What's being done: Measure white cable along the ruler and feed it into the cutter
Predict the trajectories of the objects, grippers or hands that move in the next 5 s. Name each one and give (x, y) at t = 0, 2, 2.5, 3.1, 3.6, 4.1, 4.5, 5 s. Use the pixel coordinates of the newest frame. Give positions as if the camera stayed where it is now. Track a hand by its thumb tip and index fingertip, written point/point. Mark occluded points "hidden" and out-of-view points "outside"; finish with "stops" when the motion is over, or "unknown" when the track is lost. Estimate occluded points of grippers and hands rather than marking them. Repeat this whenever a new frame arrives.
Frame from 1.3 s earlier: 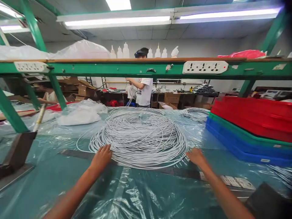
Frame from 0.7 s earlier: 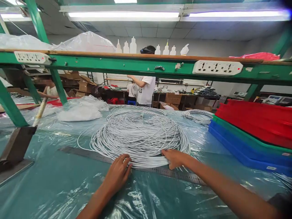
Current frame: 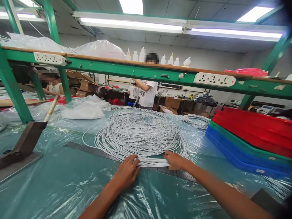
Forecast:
thick bundle of white cables: (152, 162) outside (150, 132) (138, 121) (147, 119) hidden hidden hidden
thin bundle of white cables: hidden (135, 169) (135, 169) (135, 169) (135, 169) (135, 169) (135, 169) (147, 177)
left hand: (137, 165)/(141, 162) outside (90, 126)/(93, 126) (109, 121)/(109, 121) (117, 151)/(121, 145) unknown

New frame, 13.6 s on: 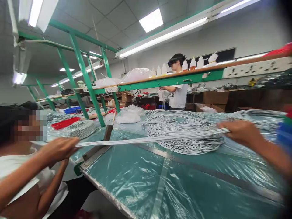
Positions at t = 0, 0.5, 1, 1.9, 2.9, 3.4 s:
thin bundle of white cables: (153, 139) (175, 121) (172, 127) hidden hidden hidden
right hand: (222, 125)/(219, 127) (215, 113)/(213, 114) (203, 120)/(199, 122) (174, 190)/(170, 188) (175, 184)/(170, 185) (175, 185)/(170, 185)

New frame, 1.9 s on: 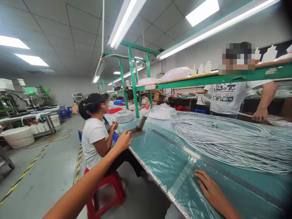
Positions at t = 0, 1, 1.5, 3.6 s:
left hand: (131, 138)/(131, 133) (134, 144)/(131, 145) (145, 149)/(142, 149) unknown

